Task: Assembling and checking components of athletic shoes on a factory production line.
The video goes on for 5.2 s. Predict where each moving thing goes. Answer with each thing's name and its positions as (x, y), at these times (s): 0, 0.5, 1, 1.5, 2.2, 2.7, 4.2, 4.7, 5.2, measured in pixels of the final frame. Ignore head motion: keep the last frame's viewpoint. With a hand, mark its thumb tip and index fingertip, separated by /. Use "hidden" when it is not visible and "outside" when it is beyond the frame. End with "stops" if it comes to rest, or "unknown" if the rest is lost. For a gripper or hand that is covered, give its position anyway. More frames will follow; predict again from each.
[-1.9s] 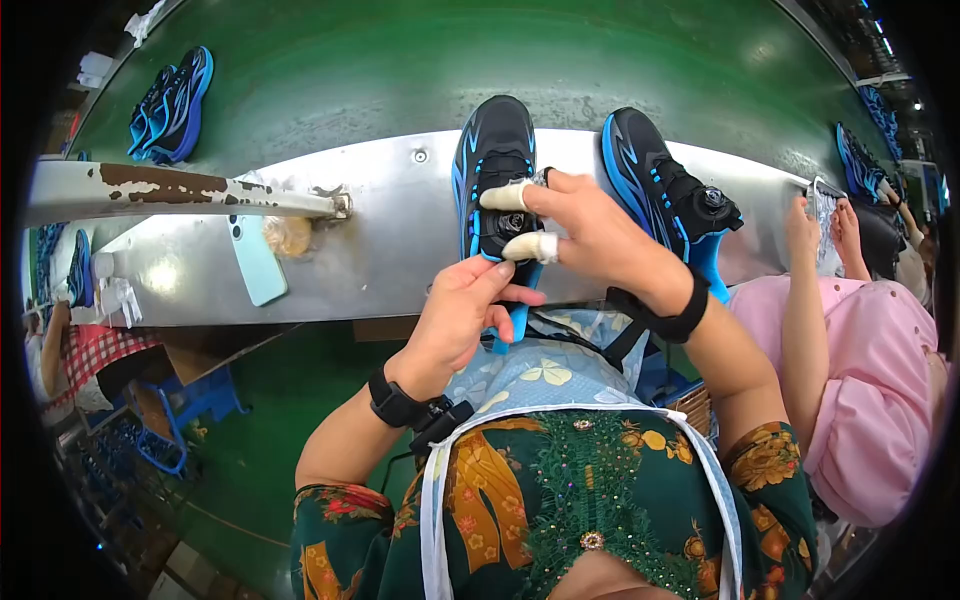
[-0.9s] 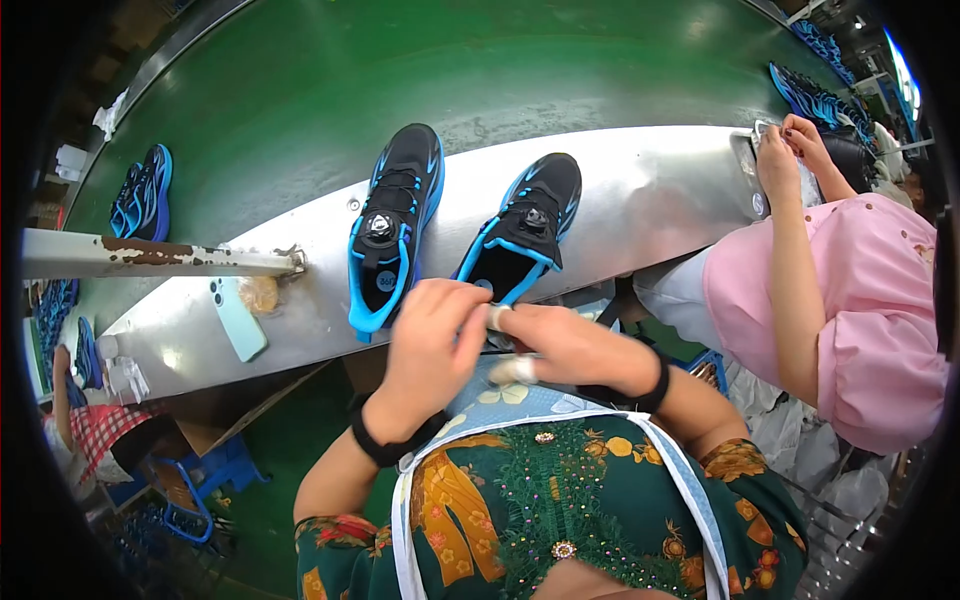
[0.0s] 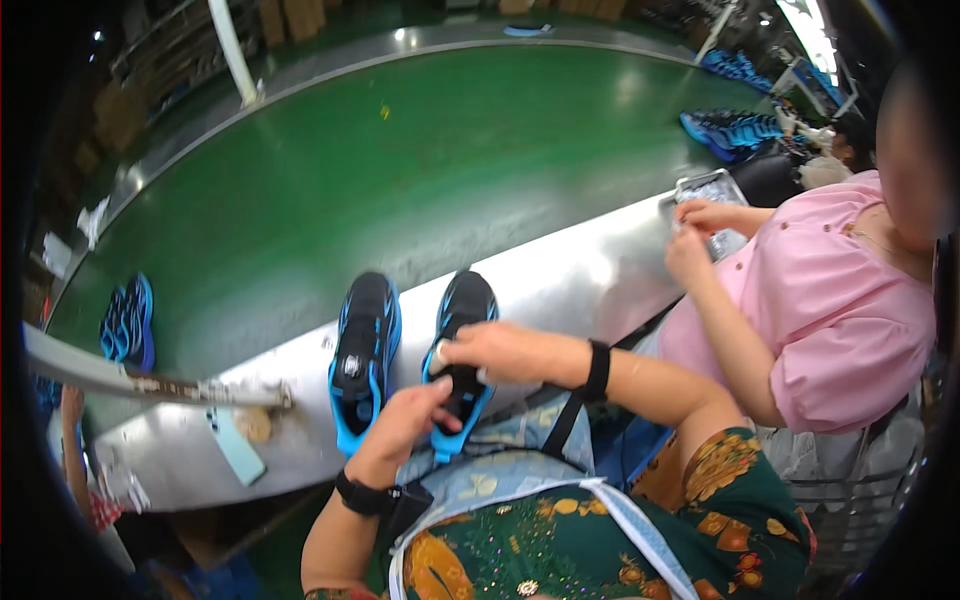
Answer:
black and blue dial-lace sneaker: (362, 357) (362, 357) (362, 357) (362, 357) (362, 357) (362, 357) (290, 269) (250, 235) (250, 235)
black and blue dial-lace sneaker: (462, 352) (472, 348) (465, 350) (470, 359) (466, 352) (460, 357) (353, 282) (302, 218) (302, 218)
left hand: (448, 386)/(461, 399) (458, 386)/(473, 388) (461, 390)/(471, 393) (472, 391)/(482, 392) (484, 385)/(494, 388) (485, 386)/(497, 385) (320, 288)/(323, 252) (359, 296)/(350, 266) (430, 399)/(424, 366)
right hand: (478, 372)/(438, 358) (478, 366)/(473, 357) (463, 369)/(465, 352) (481, 380)/(486, 361) (483, 363)/(485, 343) (485, 373)/(479, 350) (508, 364)/(498, 328) (525, 369)/(517, 351) (504, 377)/(509, 370)

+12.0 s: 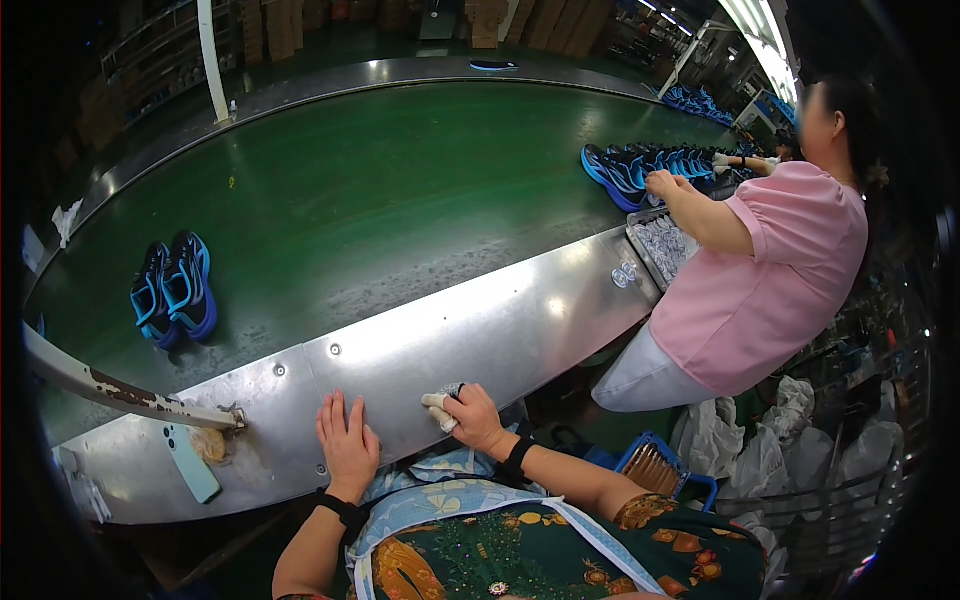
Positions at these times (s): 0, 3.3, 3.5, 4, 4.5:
black and blue dial-lace sneaker: (612, 178) (525, 203) (530, 204) (530, 208) (371, 357)
black and blue dial-lace sneaker: hidden (556, 173) (556, 169) (554, 169) (398, 283)

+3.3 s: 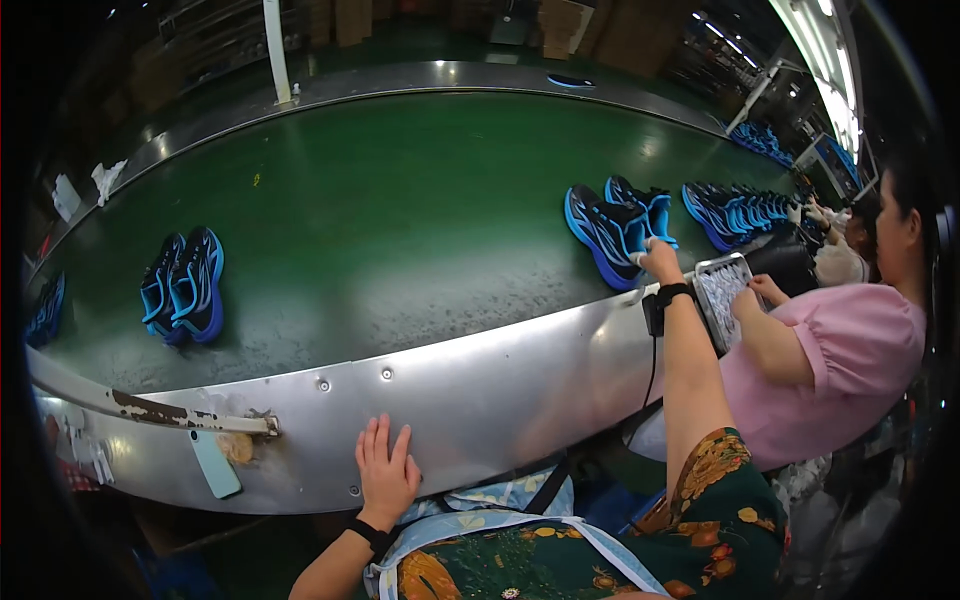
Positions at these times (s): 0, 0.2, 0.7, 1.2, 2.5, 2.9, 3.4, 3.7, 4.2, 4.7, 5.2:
black and blue dial-lace sneaker: (603, 235) (606, 236) (605, 240) (445, 391) (367, 414) (367, 414) (367, 414) (367, 414) (367, 414) (375, 431) (379, 433)
black and blue dial-lace sneaker: (639, 210) (638, 205) (634, 204) (485, 316) (451, 438) (444, 443) (441, 442) (441, 443) (437, 466) stops
right hand: (632, 256)/(648, 244) (639, 241)/(649, 234) (633, 237)/(644, 220) (486, 394)/(489, 363) (467, 443)/(438, 436) (458, 470)/(443, 444) (448, 458)/(445, 438) (455, 459)/(454, 439) (406, 403)/(370, 356) (401, 436)/(357, 431) (391, 451)/(383, 438)

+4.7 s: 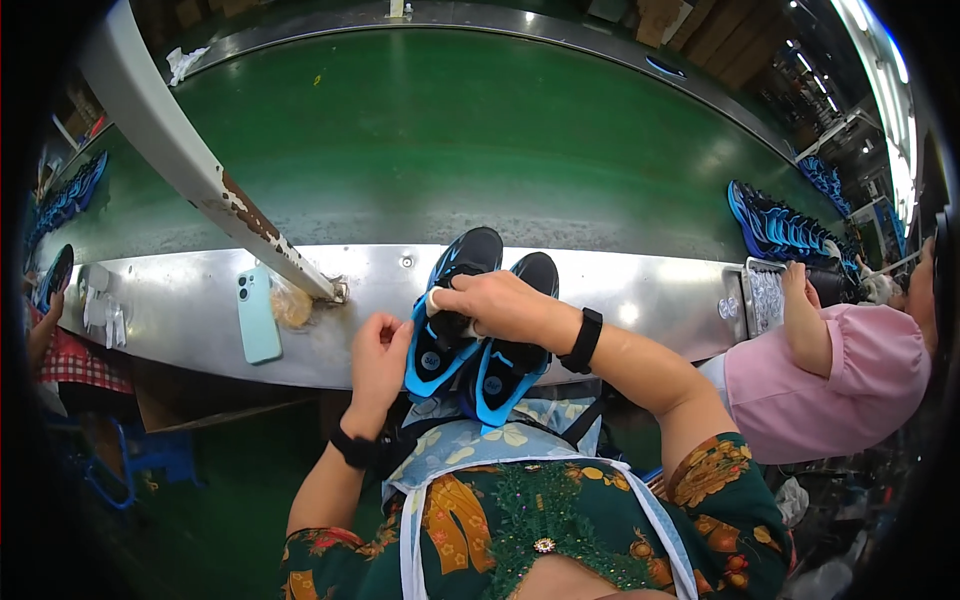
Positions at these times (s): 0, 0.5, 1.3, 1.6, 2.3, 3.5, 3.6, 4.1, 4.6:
left hand: (404, 320)/(407, 320) (444, 344)/(458, 347) (472, 355)/(476, 338) (462, 358)/(471, 334) (460, 357)/(473, 322) (455, 361)/(470, 322) (459, 359)/(474, 320) (502, 383)/(512, 393) (509, 358)/(526, 368)
right hand: (474, 321)/(436, 305) (463, 331)/(460, 316) (527, 358)/(532, 333) (530, 355)/(527, 330) (525, 368)/(529, 339) (517, 371)/(526, 343) (522, 361)/(534, 335) (550, 325)/(540, 307) (524, 361)/(515, 340)

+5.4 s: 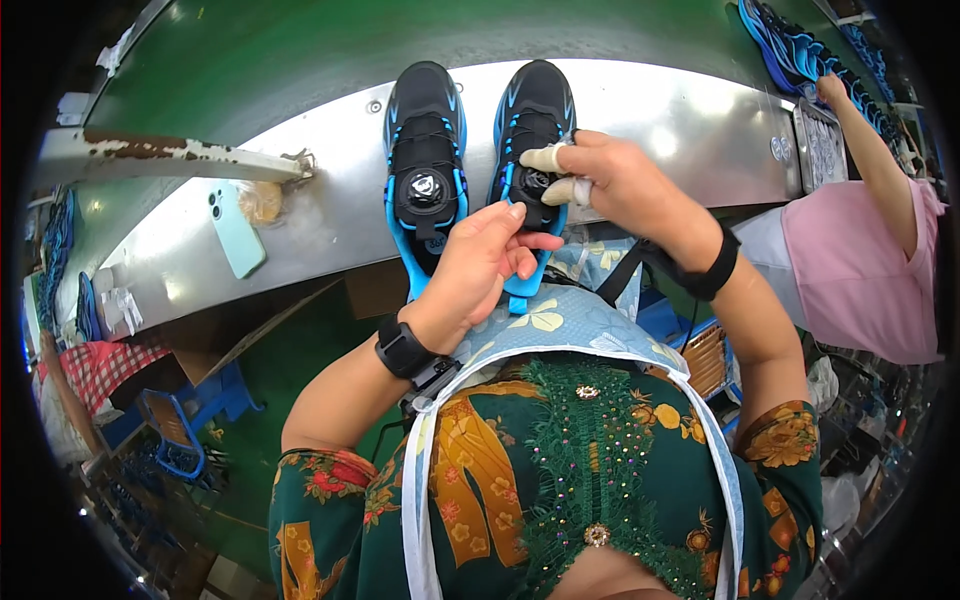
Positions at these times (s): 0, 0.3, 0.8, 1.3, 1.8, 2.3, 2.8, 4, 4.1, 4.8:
black and blue dial-lace sneaker: (425, 172) (425, 172) (425, 172) (421, 178) (423, 181) (416, 180) (420, 160) (420, 160) (420, 160) outside
black and blue dial-lace sneaker: (533, 172) (529, 175) (527, 171) (522, 173) (524, 176) (522, 176) (517, 170) (524, 162) (522, 165) (415, 4)
left hand: (517, 202)/(538, 215) (515, 208)/(540, 219) (518, 204)/(544, 213) (445, 204)/(420, 173) (444, 222)/(452, 167) (429, 221)/(458, 181) (480, 278)/(450, 182) (511, 201)/(534, 208) (506, 202)/(529, 209) (355, 23)/outside
right hand: (559, 190)/(530, 152) (546, 205)/(528, 160) (544, 200)/(533, 165) (542, 175)/(529, 145) (484, 166)/(448, 132) (493, 154)/(451, 135) (556, 198)/(536, 141) (534, 192)/(519, 158) (531, 200)/(521, 163) (686, 66)/(688, 38)

